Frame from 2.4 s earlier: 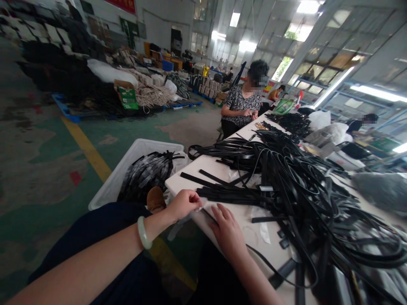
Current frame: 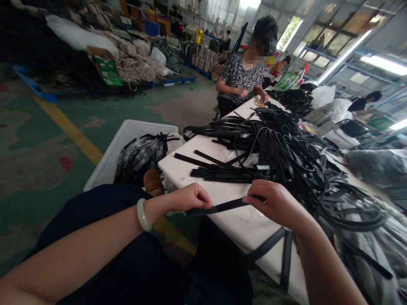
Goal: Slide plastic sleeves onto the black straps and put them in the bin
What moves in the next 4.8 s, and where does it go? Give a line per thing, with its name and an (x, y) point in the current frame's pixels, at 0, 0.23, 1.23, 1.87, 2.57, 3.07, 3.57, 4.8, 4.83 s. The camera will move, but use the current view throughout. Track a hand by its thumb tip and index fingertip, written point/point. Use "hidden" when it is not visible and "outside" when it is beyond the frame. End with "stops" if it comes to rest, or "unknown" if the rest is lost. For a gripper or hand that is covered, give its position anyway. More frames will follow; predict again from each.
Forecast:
clear plastic sleeve: (194, 212) (196, 215) (195, 222) (194, 219) (256, 221) (184, 227) (209, 228) (186, 178) (178, 169)
black strap: (230, 205) (220, 210) (216, 218) (235, 209) (262, 219) (194, 226) (209, 225) (192, 180) (186, 171)
left hand: (213, 210)/(211, 212) (219, 210)/(217, 213) (215, 216)/(209, 220) (212, 214)/(210, 216) (187, 246)/(196, 240) (208, 224)/(201, 237) (201, 247)/(202, 247) (77, 173)/(79, 193) (60, 178)/(59, 198)
right hand: (244, 200)/(252, 203) (224, 209)/(232, 206) (225, 216)/(228, 217) (256, 202)/(249, 190) unknown

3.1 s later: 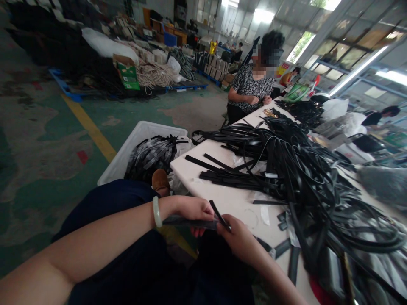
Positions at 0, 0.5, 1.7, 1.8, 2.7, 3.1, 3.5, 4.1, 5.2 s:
clear plastic sleeve: (194, 224) (218, 228) (198, 178) (192, 169) hidden hidden hidden hidden hidden
black strap: (203, 225) (218, 224) (204, 180) (199, 171) hidden hidden hidden hidden hidden
clear plastic sleeve: hidden hidden hidden hidden hidden hidden (191, 184) (184, 204) (210, 215)
left hand: (217, 223)/(210, 235) (209, 244)/(210, 245) (111, 164)/(108, 182) (96, 167)/(91, 184) (186, 176)/(190, 170) (198, 187)/(201, 186) (178, 180)/(178, 183) (181, 208)/(175, 212) (222, 201)/(218, 193)
right hand: (220, 226)/(217, 228) (217, 230)/(215, 239) (247, 180)/(234, 178) (244, 176)/(228, 176) (214, 219)/(210, 194) (220, 229)/(214, 206) (208, 194)/(214, 177) (188, 218)/(195, 190) (206, 217)/(188, 226)

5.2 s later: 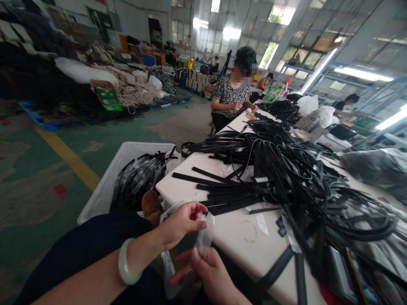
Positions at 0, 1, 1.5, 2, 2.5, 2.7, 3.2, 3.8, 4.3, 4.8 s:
clear plastic sleeve: (201, 244) (161, 235) (159, 233) (163, 231) (167, 224) (172, 216) (168, 223) (191, 255) (188, 262) (162, 271)
black strap: hidden (248, 250) (231, 237) (227, 234) (225, 246) (223, 243) (225, 238) (230, 247) (226, 255) (187, 273)
left hand: (211, 225)/(208, 215) (213, 238)/(205, 239) (212, 244)/(203, 245) (212, 250)/(207, 244) (217, 247)/(218, 252) (211, 239)/(210, 248) (215, 239)/(211, 253) (201, 251)/(198, 260) (201, 253)/(198, 265) (187, 259)/(185, 260)
right hand: (196, 248)/(179, 262) (258, 246)/(254, 246) (238, 244)/(243, 254) (235, 243)/(238, 252) (228, 251)/(231, 256) (228, 253)/(235, 246) (230, 240)/(237, 245) (241, 248)/(236, 250) (238, 241)/(232, 243) (199, 287)/(191, 244)

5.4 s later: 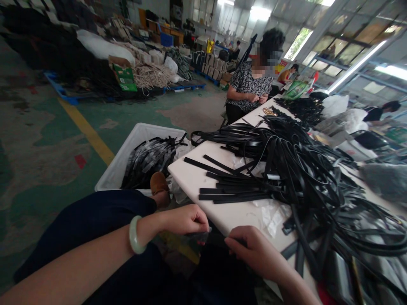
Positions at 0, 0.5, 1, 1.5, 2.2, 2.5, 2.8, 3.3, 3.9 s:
clear plastic sleeve: (202, 236) (208, 238) (187, 217) (210, 224) (251, 230) (231, 209) (212, 219) (211, 218) (242, 210)
black strap: (219, 240) (221, 236) (222, 219) (237, 217) (254, 229) (239, 210) (212, 220) (214, 217) (242, 210)
left hand: (209, 233)/(204, 244) (219, 230)/(213, 238) (206, 212)/(193, 220) (224, 218)/(215, 229) (188, 253)/(191, 250) (201, 236)/(189, 241) (192, 238)/(188, 238) (197, 235)/(198, 228) (198, 229)/(204, 219)
right hand: (223, 240)/(229, 256) (225, 240)/(227, 237) (254, 217)/(235, 208) (230, 209)/(223, 194) unknown

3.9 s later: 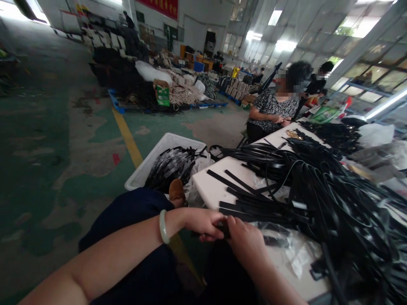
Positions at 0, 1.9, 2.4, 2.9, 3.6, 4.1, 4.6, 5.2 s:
clear plastic sleeve: hidden (295, 241) (306, 246) (303, 223) (230, 208) (228, 207) (229, 219) (227, 221)
black strap: hidden hidden hidden outside (244, 210) (239, 207) (245, 209) (241, 211)
left hand: (222, 240)/(227, 232) (267, 242)/(279, 237) (292, 247)/(288, 248) (309, 209)/(300, 219) (231, 202)/(221, 205) (232, 207)/(226, 205) (239, 210)/(232, 206) (238, 214)/(232, 209)

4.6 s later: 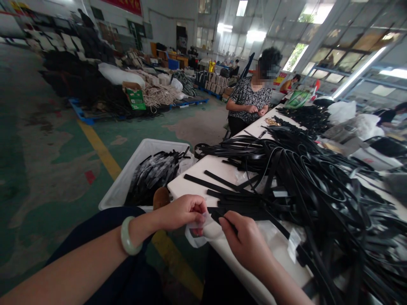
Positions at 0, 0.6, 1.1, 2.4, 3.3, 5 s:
clear plastic sleeve: (196, 238) (194, 241) (193, 240) hidden (198, 253) (223, 249)
black strap: (218, 218) (214, 221) (214, 224) outside (225, 258) (235, 244)
left hand: (209, 222)/(204, 217) (208, 227)/(204, 220) (208, 229)/(205, 222) outside (203, 258)/(207, 258) (211, 283)/(221, 255)
right hand: (220, 221)/(227, 235) (219, 224)/(225, 238) (217, 228)/(222, 242) outside (239, 263)/(243, 270) (302, 226)/(283, 245)

